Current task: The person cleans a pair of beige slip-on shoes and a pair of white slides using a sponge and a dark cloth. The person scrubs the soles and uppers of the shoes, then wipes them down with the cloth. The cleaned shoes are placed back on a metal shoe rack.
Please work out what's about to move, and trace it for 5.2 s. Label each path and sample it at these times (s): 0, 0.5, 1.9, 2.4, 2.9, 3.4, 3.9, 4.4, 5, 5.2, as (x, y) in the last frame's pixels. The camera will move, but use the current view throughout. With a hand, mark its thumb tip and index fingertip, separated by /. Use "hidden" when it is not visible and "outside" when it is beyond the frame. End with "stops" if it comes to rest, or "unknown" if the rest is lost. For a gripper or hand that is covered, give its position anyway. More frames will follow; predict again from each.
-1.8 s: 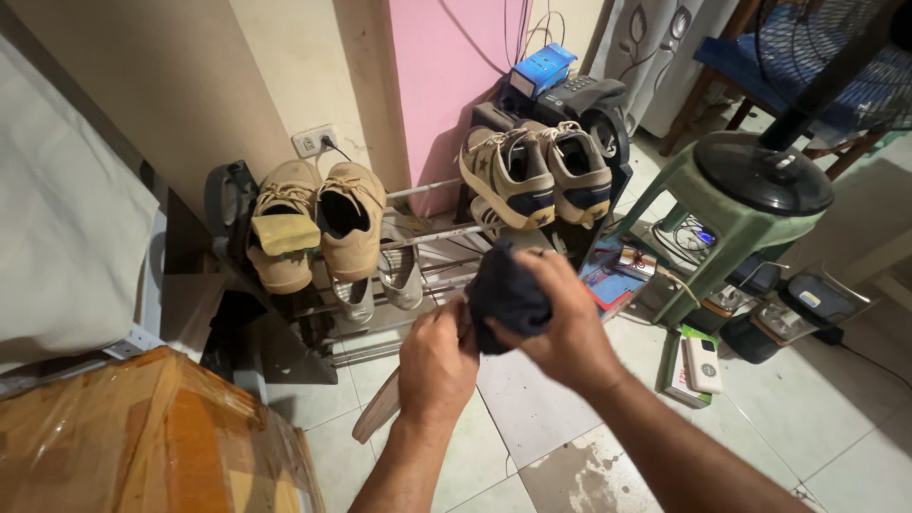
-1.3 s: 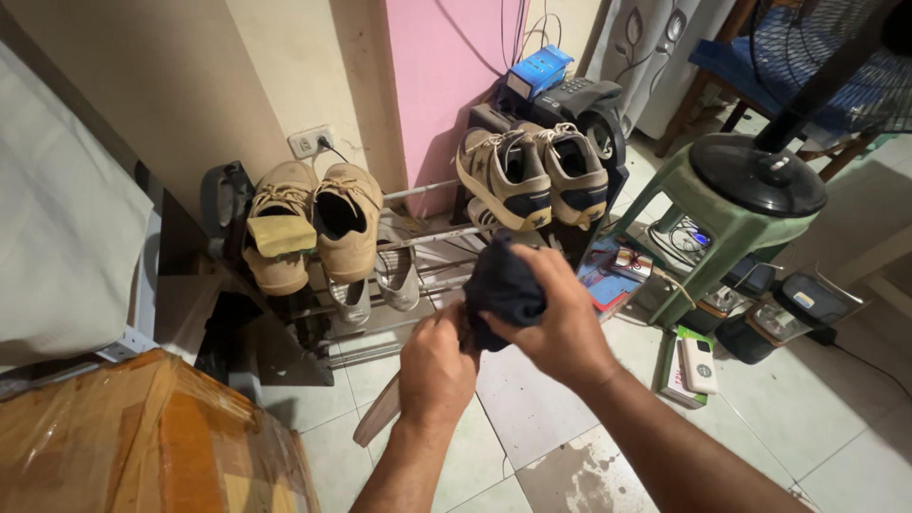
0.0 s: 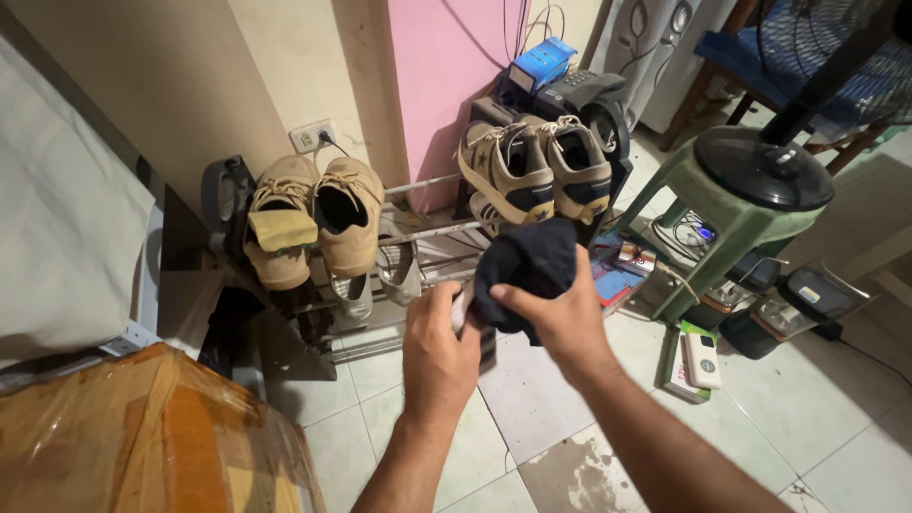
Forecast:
dark navy cloth: (524, 271) (516, 263) (541, 271) (486, 277) (486, 286) (512, 258) (562, 271) (562, 273) (610, 282) (610, 280)
white slide with black stripes: (473, 325) (484, 332) (480, 311) (462, 323) (467, 341) (469, 309) (474, 297) (469, 298) (475, 293) (480, 288)
left hand: (475, 315)/(459, 291) (464, 316)/(466, 283) (458, 312)/(457, 291) (447, 308)/(455, 292) (464, 307)/(470, 287) (453, 321)/(453, 287) (447, 300)/(439, 286) (448, 308)/(438, 289) (402, 308)/(404, 284) (404, 305)/(416, 286)
right hand: (497, 294)/(534, 242) (495, 287)/(525, 231) (538, 265)/(552, 235) (477, 319)/(507, 244) (480, 321)/(509, 246) (478, 292)/(521, 227) (529, 275)/(559, 238) (531, 282)/(567, 243) (614, 258)/(599, 255) (638, 255)/(599, 255)

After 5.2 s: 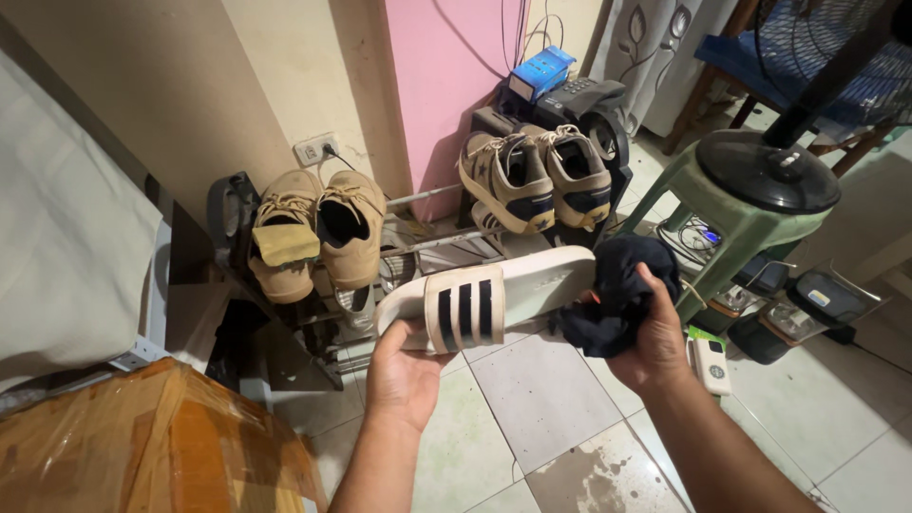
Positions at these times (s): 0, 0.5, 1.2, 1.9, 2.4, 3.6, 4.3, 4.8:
dark navy cloth: (618, 291) (626, 288) (558, 301) (502, 327) (557, 295) (559, 302) (558, 295) (555, 283)
white slide with black stripes: (487, 301) (515, 306) (461, 359) (412, 416) (461, 375) (495, 342) (496, 338) (494, 329)
left hand: (412, 318)/(425, 299) (464, 352)/(449, 293) (478, 352)/(479, 314) (482, 364)/(481, 344) (496, 353)/(504, 327) (495, 351)/(486, 318) (488, 346)/(495, 311) (498, 334)/(492, 309)
right hand: (646, 265)/(606, 265) (629, 274)/(611, 262) (529, 329)/(562, 269) (501, 369)/(521, 291) (524, 322)/(563, 266) (522, 318)/(563, 274) (524, 303)/(563, 262) (520, 297)/(558, 254)

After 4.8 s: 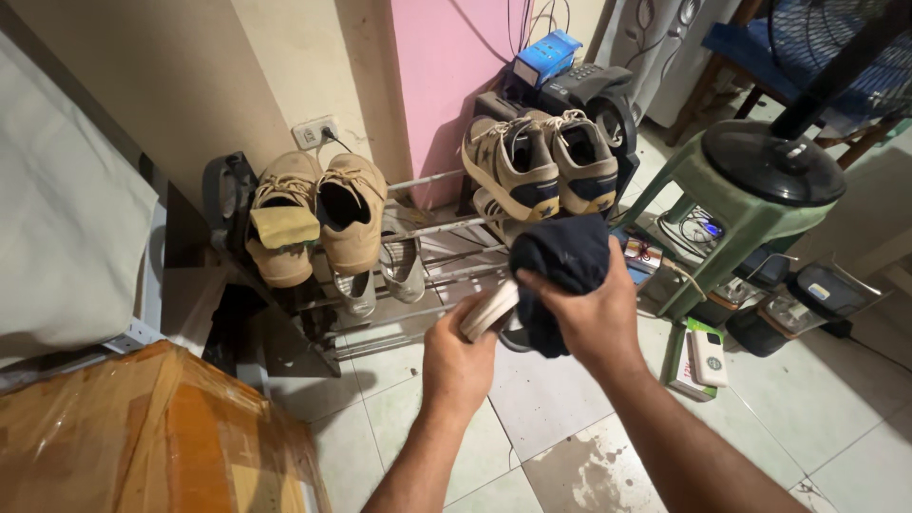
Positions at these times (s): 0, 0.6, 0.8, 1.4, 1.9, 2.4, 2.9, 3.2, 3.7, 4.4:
dark navy cloth: (559, 266) (577, 274) (564, 283) (570, 288) (555, 278) (546, 278) (549, 275) (517, 291) (590, 268) (566, 295)
white slide with black stripes: (494, 313) (509, 318) (496, 320) (499, 323) (498, 332) (500, 336) (503, 341) (501, 358) (498, 320) (510, 309)
left hand: (498, 319)/(492, 293) (510, 323)/(504, 297) (498, 323)/(499, 296) (482, 339)/(482, 309) (484, 344)/(481, 314) (495, 341)/(490, 314) (503, 332)/(494, 313) (496, 333)/(488, 321) (476, 312)/(472, 318) (466, 309)/(477, 307)
right hand: (523, 280)/(563, 237) (538, 276)/(576, 242) (530, 292)/(560, 251) (538, 290)/(568, 258) (517, 293)/(566, 254) (511, 302)/(561, 255) (512, 298)/(565, 248) (500, 326)/(542, 254) (564, 264)/(602, 232) (547, 331)/(577, 263)

